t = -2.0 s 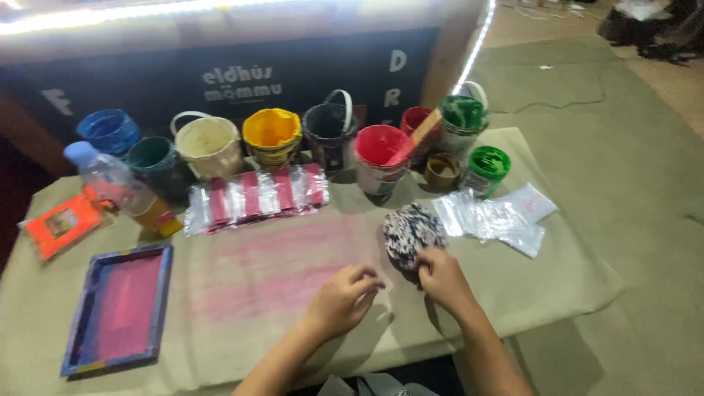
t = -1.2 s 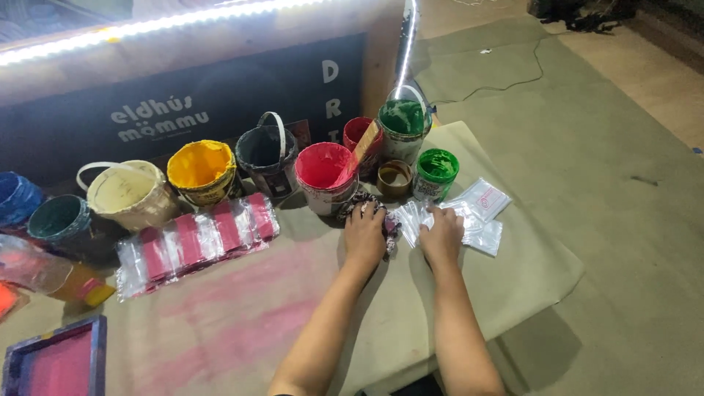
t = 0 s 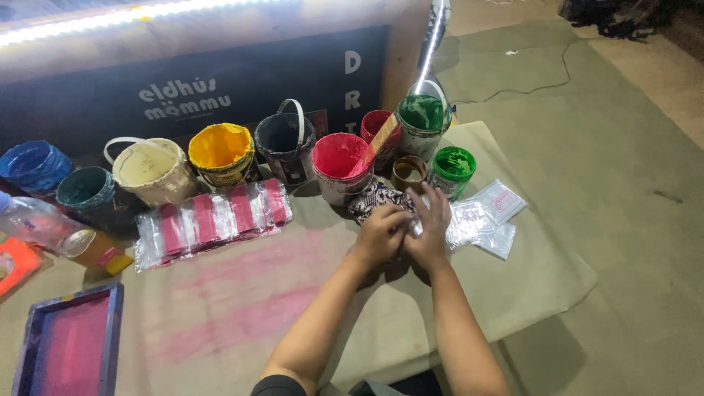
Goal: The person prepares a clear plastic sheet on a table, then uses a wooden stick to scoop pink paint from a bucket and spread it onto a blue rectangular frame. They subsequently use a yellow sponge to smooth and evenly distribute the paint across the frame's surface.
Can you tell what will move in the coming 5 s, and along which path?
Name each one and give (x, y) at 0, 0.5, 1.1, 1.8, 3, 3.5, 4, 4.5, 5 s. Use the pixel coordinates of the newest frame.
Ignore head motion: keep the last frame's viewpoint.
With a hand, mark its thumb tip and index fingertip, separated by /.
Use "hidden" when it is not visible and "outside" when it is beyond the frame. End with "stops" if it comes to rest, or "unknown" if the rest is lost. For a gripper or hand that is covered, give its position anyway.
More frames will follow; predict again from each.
clear plastic sheet: (418, 220) (338, 247) (296, 268) (276, 269) (274, 278) (275, 276) (270, 275) (269, 277) (262, 281)
left hand: (408, 224)/(411, 217) (291, 239)/(291, 237) (232, 268)/(233, 265) (209, 286)/(209, 282) (186, 282)/(186, 283) (192, 296)/(189, 283) (177, 289)/(186, 279) (195, 306)/(192, 295) (187, 308)/(187, 291)
right hand: (406, 230)/(407, 191) (381, 244)/(382, 237) (346, 249)/(341, 247) (326, 244)/(319, 229) (332, 243)/(325, 239) (332, 244)/(327, 237) (327, 252)/(323, 242) (331, 252)/(322, 242) (327, 257)/(319, 249)

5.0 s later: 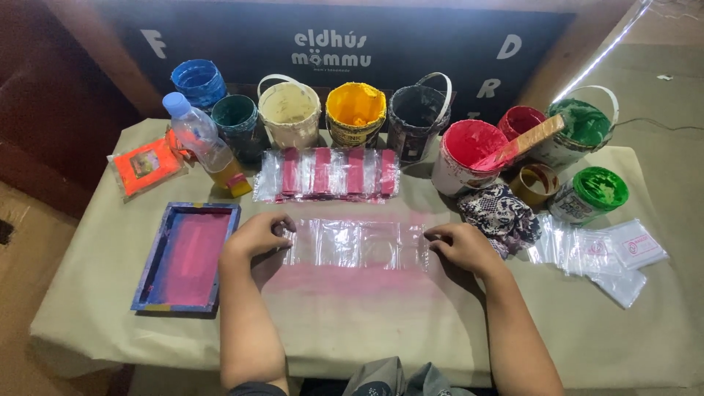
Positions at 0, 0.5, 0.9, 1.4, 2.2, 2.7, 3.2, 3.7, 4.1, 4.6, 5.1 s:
black and white patterned cloth: (500, 217) (509, 210) (514, 211) (499, 219) (498, 218) (497, 222) stops
left hand: (292, 246)/(293, 231) (293, 233)/(293, 228) (346, 227)/(353, 218) (417, 225)/(430, 217) (418, 212)/(421, 209) (417, 216)/(421, 218) (415, 218)/(423, 207) (415, 229)/(423, 230) (414, 214)/(422, 206) (418, 221)/(423, 220) (417, 217)/(424, 212)
right hand: (432, 243)/(424, 232) (465, 217)/(469, 208) (470, 215)/(472, 207) (441, 215)/(437, 211) (446, 218)/(426, 211) (448, 230)/(428, 229) (438, 213)/(425, 208) (445, 225)/(434, 229) (441, 210)/(429, 204) (446, 220)/(434, 222) (441, 216)/(434, 220)

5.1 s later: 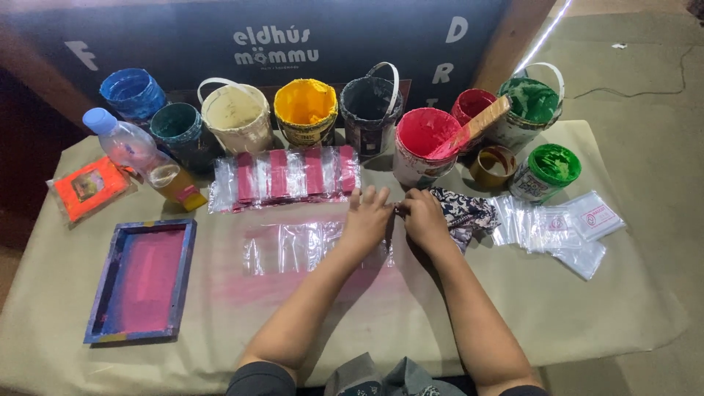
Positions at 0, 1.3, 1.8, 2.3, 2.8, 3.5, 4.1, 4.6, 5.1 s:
black and white patterned cloth: (462, 213) (479, 237) (476, 234) (475, 243) (487, 271) (488, 300) (486, 289) (469, 248) (455, 257)
left hand: (383, 214)/(390, 208) (407, 254)/(408, 251) (399, 249)/(398, 243) (399, 238)/(400, 233) (401, 267)/(404, 259) (395, 299)/(406, 279) (419, 299)/(418, 272) (412, 233)/(408, 214) (404, 226)/(401, 210)
right hand: (408, 210)/(401, 215) (426, 261)/(419, 258) (417, 232)/(408, 231) (414, 234)/(408, 232) (414, 263)/(413, 259) (425, 302)/(413, 279) (427, 288)/(418, 269) (414, 229)/(406, 218) (412, 225)/(403, 211)

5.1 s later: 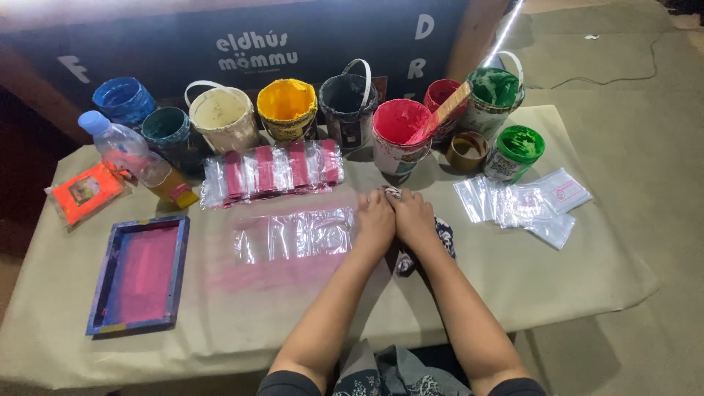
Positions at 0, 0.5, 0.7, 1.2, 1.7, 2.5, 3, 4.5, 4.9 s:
black and white patterned cloth: (436, 235) (443, 283) (450, 298) (438, 236) (439, 258) (445, 253) (438, 261) (440, 191) (457, 204)
left hand: (386, 210)/(383, 196) (392, 253)/(394, 232) (395, 272)/(395, 245) (389, 209)/(390, 198) (391, 225)/(395, 210) (397, 223)/(399, 208) (395, 222)/(402, 209) (204, 293)/(198, 265) (82, 318)/(70, 310)
right hand: (393, 208)/(384, 196) (402, 252)/(394, 233) (403, 269)/(394, 243) (396, 207)/(391, 194) (402, 227)/(397, 208) (407, 223)/(399, 206) (406, 230)/(404, 211) (431, 179)/(437, 178) (311, 256)/(299, 224)

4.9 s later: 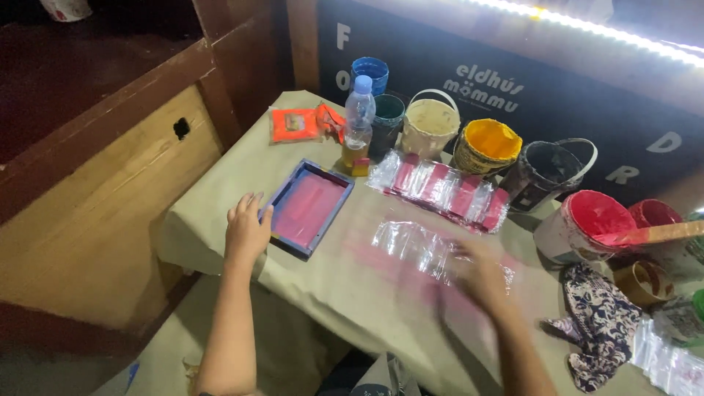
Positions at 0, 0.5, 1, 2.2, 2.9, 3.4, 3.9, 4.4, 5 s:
clear plastic sheet: (435, 253) (435, 253) (435, 253) (435, 253) (409, 248) (416, 246) stops
blue screen printing frame: (307, 207) (309, 220) (408, 257) (483, 293) (520, 299) (521, 301) (472, 284) (468, 286) (468, 291)
left hand: (270, 206)/(262, 196) (278, 210)/(269, 208) (382, 254)/(376, 241) (382, 244)/(381, 221) (457, 269)/(466, 254) (461, 264)/(467, 249) (448, 245)/(452, 234) (442, 246)/(446, 236) (442, 249)/(444, 240)
right hand: (447, 273)/(452, 241) (338, 232)/(346, 208) (466, 248)/(459, 237) (532, 272)/(539, 261) (575, 281)/(587, 271) (576, 281)/(588, 270) (526, 273)/(532, 264) (521, 274)/(524, 260) (524, 278)/(521, 265)

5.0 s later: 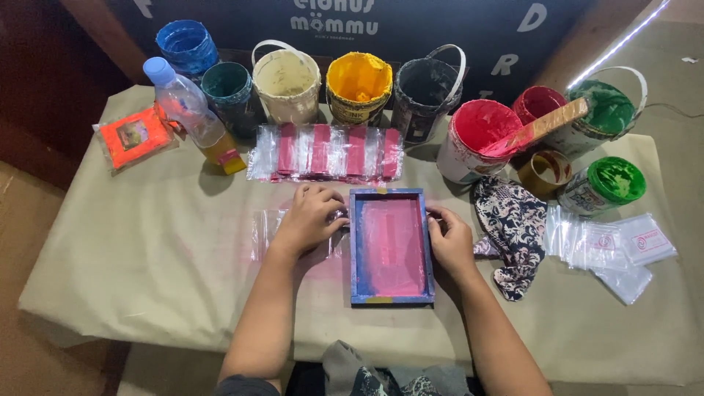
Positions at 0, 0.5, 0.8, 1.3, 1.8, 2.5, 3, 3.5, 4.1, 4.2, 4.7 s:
left hand: (345, 222)/(343, 212) (345, 214)/(344, 208) (350, 215)/(349, 210) (347, 213)/(347, 208) (346, 216)/(348, 200) (360, 225)/(351, 204) (359, 227)/(353, 204) (360, 225)/(354, 194) (360, 228)/(355, 198) (360, 227)/(355, 196) (353, 218)/(353, 190)
right hand: (431, 219)/(426, 207) (428, 220)/(427, 199) (432, 219)/(432, 198) (426, 219)/(427, 199) (426, 220)/(426, 200) (422, 223)/(420, 211) (425, 221)/(423, 205) (424, 222)/(424, 202) (423, 223)/(439, 193) (423, 224)/(438, 194) (424, 225)/(429, 199)

